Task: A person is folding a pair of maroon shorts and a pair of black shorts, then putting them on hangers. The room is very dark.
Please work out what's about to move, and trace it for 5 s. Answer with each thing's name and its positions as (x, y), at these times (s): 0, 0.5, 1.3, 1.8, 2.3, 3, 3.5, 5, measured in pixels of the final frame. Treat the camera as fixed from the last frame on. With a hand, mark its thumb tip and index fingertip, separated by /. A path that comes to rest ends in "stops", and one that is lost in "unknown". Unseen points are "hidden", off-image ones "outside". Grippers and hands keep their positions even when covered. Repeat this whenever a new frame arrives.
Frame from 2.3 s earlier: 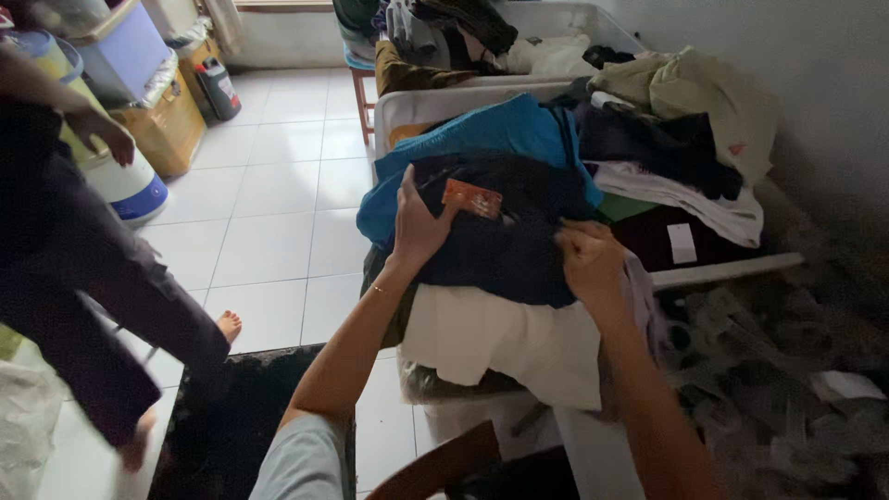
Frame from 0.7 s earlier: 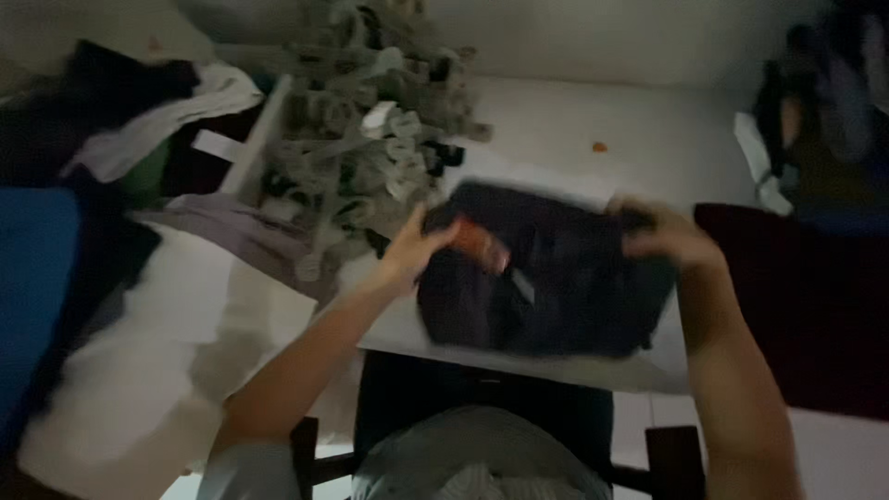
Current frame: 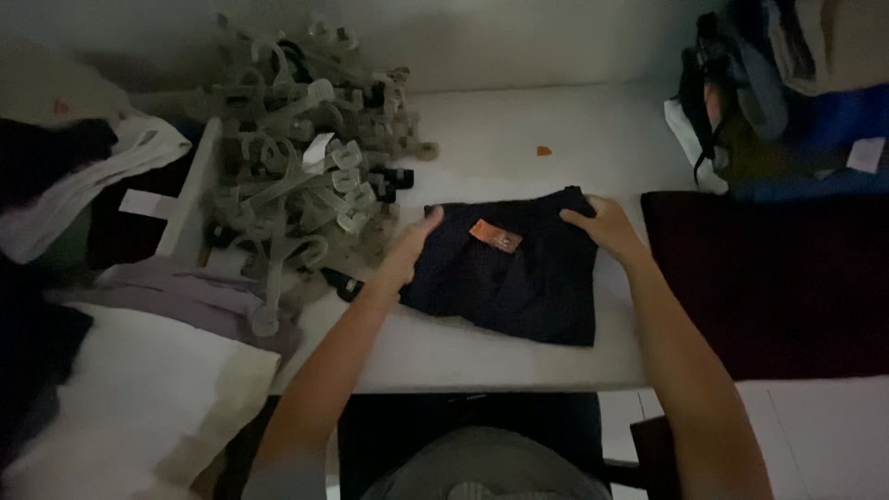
black shorts with orange tag: (503, 271) (507, 246) (513, 238) (511, 259) (511, 280) (502, 284) (498, 296) (493, 291)
left hand: (448, 205)/(439, 219) (436, 172)/(426, 172) (413, 257)/(422, 246) (443, 255)/(426, 264) (449, 258)/(424, 259) (433, 326)/(416, 315) (456, 192)/(436, 197) (525, 192)/(518, 177)
right hand: (554, 209)/(567, 204) (584, 165)/(594, 164) (594, 246)/(599, 258) (585, 240)/(586, 242) (566, 286)/(569, 277) (586, 301)/(604, 322) (565, 188)/(586, 197) (584, 188)/(593, 188)

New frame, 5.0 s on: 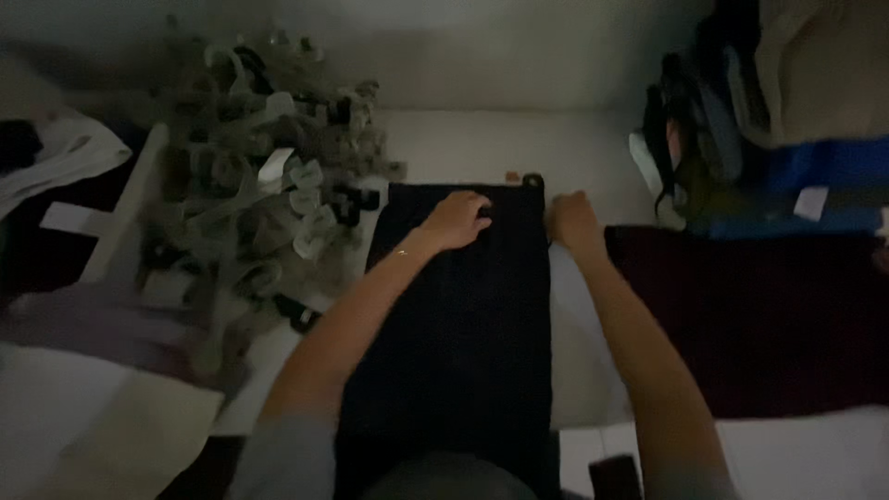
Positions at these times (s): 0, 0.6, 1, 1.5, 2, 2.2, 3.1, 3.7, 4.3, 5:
left hand: (494, 221)/(487, 204) (490, 200)/(480, 203) (483, 212)/(476, 200) (474, 210)/(465, 203) (476, 217)/(480, 220) (485, 212)/(489, 209) (493, 210)/(494, 200) (480, 197)/(465, 196) (424, 204)/(414, 197) (369, 433)/(389, 388)
right hand: (552, 215)/(560, 215) (584, 116)/(586, 137) (458, 134)/(473, 147) (497, 172)/(512, 187) (507, 169)/(524, 175) (507, 206)/(516, 213) (489, 199)/(504, 211) (490, 211)/(519, 216) (519, 194)/(523, 188) (532, 398)/(511, 348)

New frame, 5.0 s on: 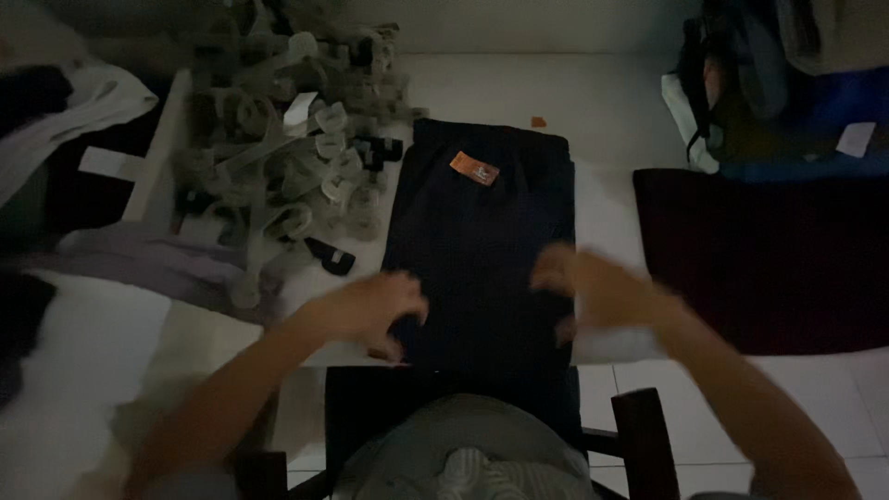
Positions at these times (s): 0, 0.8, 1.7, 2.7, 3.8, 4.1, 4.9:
black shorts with orange tag: (481, 250) (484, 241) (483, 252) (478, 250) (477, 264) (477, 264) (489, 269)
left hand: (399, 362)/(416, 322) (433, 271)/(406, 206) (374, 337)/(371, 331) (460, 163)/(444, 140) (382, 368)/(387, 373) (379, 365)/(386, 366) (389, 416)/(410, 379)
right hand: (557, 330)/(536, 285) (584, 253)/(606, 201) (565, 372)/(572, 375) (575, 161)/(593, 157) (549, 397)/(544, 378) (544, 369)/(539, 370) (590, 381)/(573, 365)

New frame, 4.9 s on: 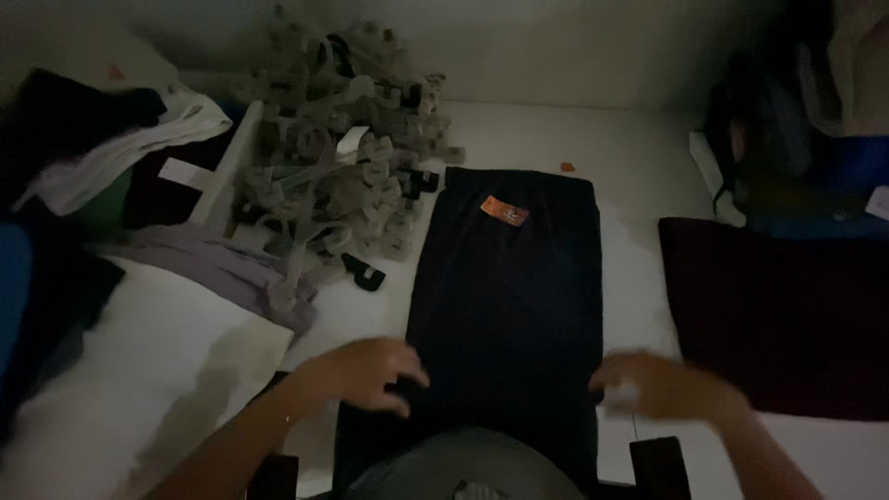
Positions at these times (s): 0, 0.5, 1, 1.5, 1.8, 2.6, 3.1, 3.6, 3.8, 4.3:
black shorts with orange tag: (511, 292) (505, 291) (506, 288) (511, 280) (510, 301) (512, 305) (524, 307) (528, 301) (518, 296) (511, 304)
left hand: (405, 420)/(427, 387) (471, 178)/(466, 175) (474, 169)/(468, 152) (469, 186)/(467, 172) (451, 242)/(458, 234) (449, 223)/(443, 207) (449, 228)/(450, 206) (449, 252)/(452, 231) (454, 236)/(446, 215) (440, 229)/(443, 214)
right hand: (606, 410)/(590, 394) (584, 184)/(593, 178) (589, 177)/(599, 171) (602, 191)/(605, 187) (598, 251)/(597, 240) (593, 241)/(601, 231) (601, 238)/(597, 221) (390, 237)/(381, 233) (332, 269)/(325, 254) (425, 250)/(420, 204)

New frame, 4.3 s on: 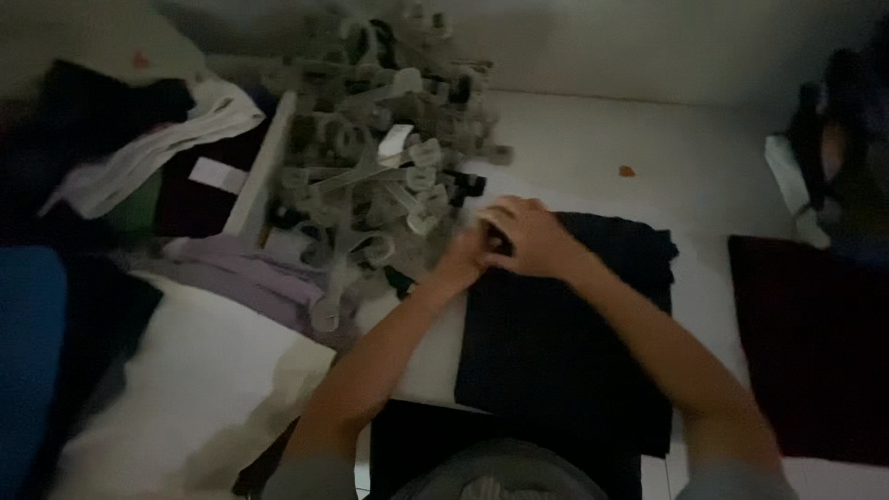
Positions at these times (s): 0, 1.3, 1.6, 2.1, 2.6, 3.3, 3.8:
clear plastic clip hanger: (361, 174) (361, 174) (361, 174) (361, 174) (372, 165) (355, 174) (372, 105)
left hand: (495, 242)/(498, 225) (495, 241)/(495, 223) (499, 240)/(505, 221) (490, 245)/(477, 249) (500, 249)/(492, 216) (501, 253)/(497, 218) (501, 252)/(500, 215)
right hand: (480, 265)/(475, 214) (648, 236)/(654, 220) (579, 234)/(580, 201) (371, 211)/(363, 195) (389, 166)/(386, 151) (369, 178)/(361, 168) (401, 133)/(399, 103)

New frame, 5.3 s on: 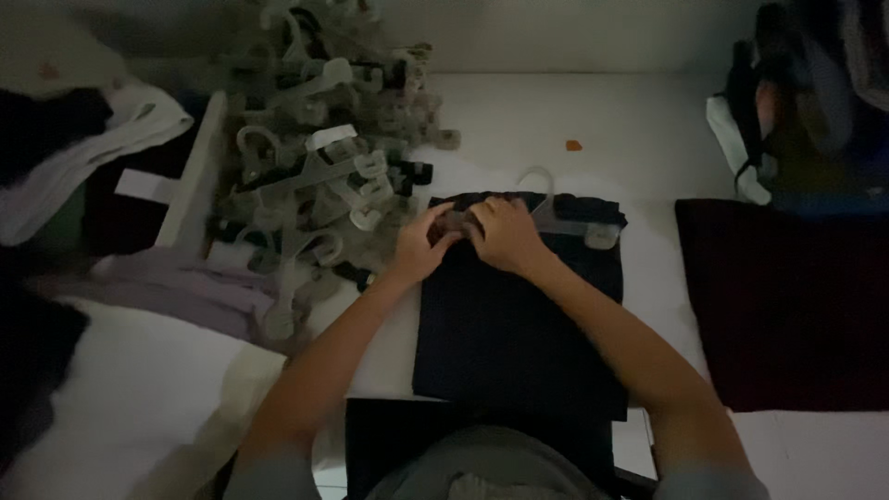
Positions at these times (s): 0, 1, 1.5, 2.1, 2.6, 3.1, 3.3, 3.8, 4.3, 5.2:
clear plastic clip hanger: (536, 225) (537, 226) (558, 224) (545, 191) (558, 181) (523, 183) stops
left hand: (457, 231)/(453, 206) (467, 239)/(457, 214) (455, 252)/(456, 239) (451, 255)/(456, 238) (482, 225)/(474, 215) (469, 186)/(469, 178) (454, 188)/(449, 179) (472, 191)/(458, 176) stops
right hand: (467, 228)/(474, 214) (471, 238)/(474, 217) (498, 196)/(511, 212) (479, 187)/(491, 152) (503, 197)/(501, 177) (549, 174)/(553, 148) (589, 185)/(584, 175) (586, 189)/(584, 177) (585, 193)/(589, 194) (593, 190)/(599, 178)

